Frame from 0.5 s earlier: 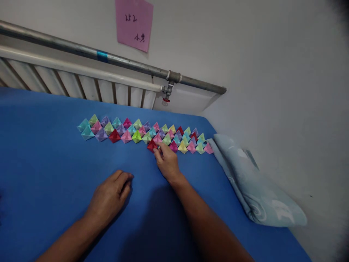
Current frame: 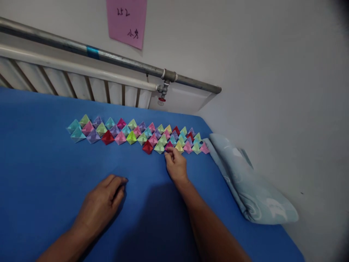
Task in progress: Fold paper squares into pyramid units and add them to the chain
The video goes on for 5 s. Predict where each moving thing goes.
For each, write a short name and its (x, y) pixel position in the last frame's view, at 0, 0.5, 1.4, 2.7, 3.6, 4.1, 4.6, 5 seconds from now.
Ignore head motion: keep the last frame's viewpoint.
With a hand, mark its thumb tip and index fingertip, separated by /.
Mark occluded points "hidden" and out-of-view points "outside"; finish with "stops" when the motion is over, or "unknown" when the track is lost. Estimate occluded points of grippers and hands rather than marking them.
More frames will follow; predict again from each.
left hand: (123, 186)/(128, 183) (123, 186)/(128, 183) (123, 186)/(128, 183) (122, 184)/(129, 182) outside unknown
right hand: (166, 152)/(164, 150) (163, 152)/(159, 149) (163, 151)/(160, 148) (175, 153)/(174, 153) (132, 222)/(124, 227) (132, 224)/(125, 228) (128, 229)/(123, 235) (123, 228)/(122, 232)

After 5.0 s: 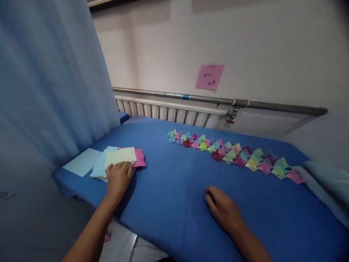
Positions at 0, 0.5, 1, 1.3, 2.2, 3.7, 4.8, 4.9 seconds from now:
light green paper square: (121, 156) (191, 181) (194, 202) (191, 192) (189, 194) (189, 183) stops
left hand: (130, 164)/(131, 164) (180, 196)/(187, 198) (186, 204)/(193, 200) (189, 192)/(188, 194) (190, 195)/(190, 194) (208, 178)/(206, 181) (204, 177)/(201, 178) (204, 176)/(206, 176)
right hand: (207, 193)/(205, 197) (216, 191)/(218, 176) (228, 218)/(216, 205) (220, 199)/(222, 204) (217, 192)/(213, 189) (223, 184)/(220, 186) (223, 187)/(226, 188) (223, 187)/(223, 185)

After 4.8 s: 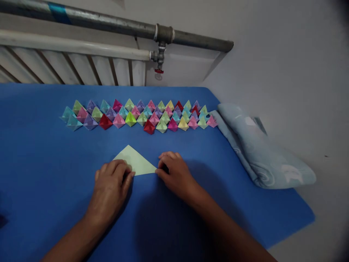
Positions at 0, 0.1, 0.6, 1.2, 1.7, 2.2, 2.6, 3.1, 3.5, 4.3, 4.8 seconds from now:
light green paper square: (134, 162) (134, 161) (135, 161) (138, 163) (147, 192) (148, 185) (149, 184) (148, 176) (147, 173) (145, 168) (145, 169)
left hand: (132, 171)/(131, 171) (131, 172)/(136, 165) (142, 179)/(146, 173) (133, 177)/(141, 171) (135, 186)/(138, 184) (132, 182)/(137, 173) (137, 184)/(145, 181) (143, 192)/(146, 182) (142, 185)/(147, 183) (144, 179)/(145, 180) (143, 178)/(142, 181)
right hand: (158, 169)/(159, 171) (158, 169)/(157, 168) (157, 174)/(152, 168) (150, 172)/(152, 161) (149, 177)/(146, 180) (147, 172)/(144, 161) (155, 181)/(147, 166) (163, 177)/(157, 174) (172, 175)/(160, 172) (167, 171)/(166, 174) (167, 169)/(167, 172)

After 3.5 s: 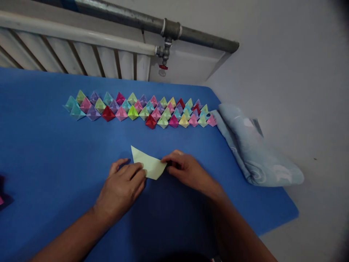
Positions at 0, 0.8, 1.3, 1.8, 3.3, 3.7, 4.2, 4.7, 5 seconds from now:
light green paper square: (147, 164) (145, 160) (145, 160) (144, 159) (126, 146) (121, 145) (127, 160) (134, 160) (137, 160)
left hand: (143, 175)/(146, 173) (145, 169)/(145, 171) (143, 168)/(142, 172) (134, 179)/(149, 169) (112, 149)/(113, 149) (111, 147)/(111, 149) (117, 158)/(117, 158) (121, 158)/(120, 161) (127, 160)/(127, 158)
right hand: (171, 168)/(159, 164) (166, 163)/(165, 167) (166, 162)/(166, 165) (163, 164)/(156, 166) (129, 157)/(135, 157) (131, 151)/(135, 154) (134, 145)/(139, 138) (126, 157)/(130, 142) (129, 156)/(134, 146)

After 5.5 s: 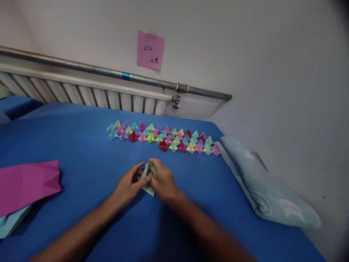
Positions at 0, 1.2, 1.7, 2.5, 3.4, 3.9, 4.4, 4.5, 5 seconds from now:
light green paper square: (149, 178) (148, 173) (142, 177) (147, 176) (148, 187) stops
left hand: (150, 175)/(146, 164) (145, 173)/(144, 165) (144, 168)/(141, 172) (149, 176)/(146, 178) (140, 184)/(146, 185) (136, 187)/(145, 184) (140, 188)/(142, 188) (140, 185)/(141, 188) (141, 180)/(138, 185)
right hand: (151, 173)/(146, 161) (155, 170)/(149, 166) (158, 166)/(153, 161) (150, 170)/(154, 177) (154, 194)/(149, 185) (156, 189)/(153, 186) (157, 184)/(155, 186) (157, 183)/(156, 186) (157, 180)/(158, 184)

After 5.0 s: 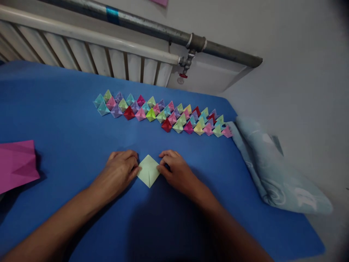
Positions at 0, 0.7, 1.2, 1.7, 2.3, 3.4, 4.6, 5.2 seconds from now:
left hand: (139, 166)/(136, 170) (145, 171)/(158, 167) (139, 168)/(149, 166) (139, 167)/(148, 169) (138, 166)/(147, 167) (139, 170)/(140, 171) (142, 165)/(136, 169) (139, 165)/(133, 169)
right hand: (159, 165)/(160, 170) (158, 165)/(162, 167) (162, 166)/(164, 168) (154, 177)/(150, 173) (149, 179)/(145, 170) (148, 169)/(148, 170) (147, 168)/(146, 168) (147, 166)/(146, 169)

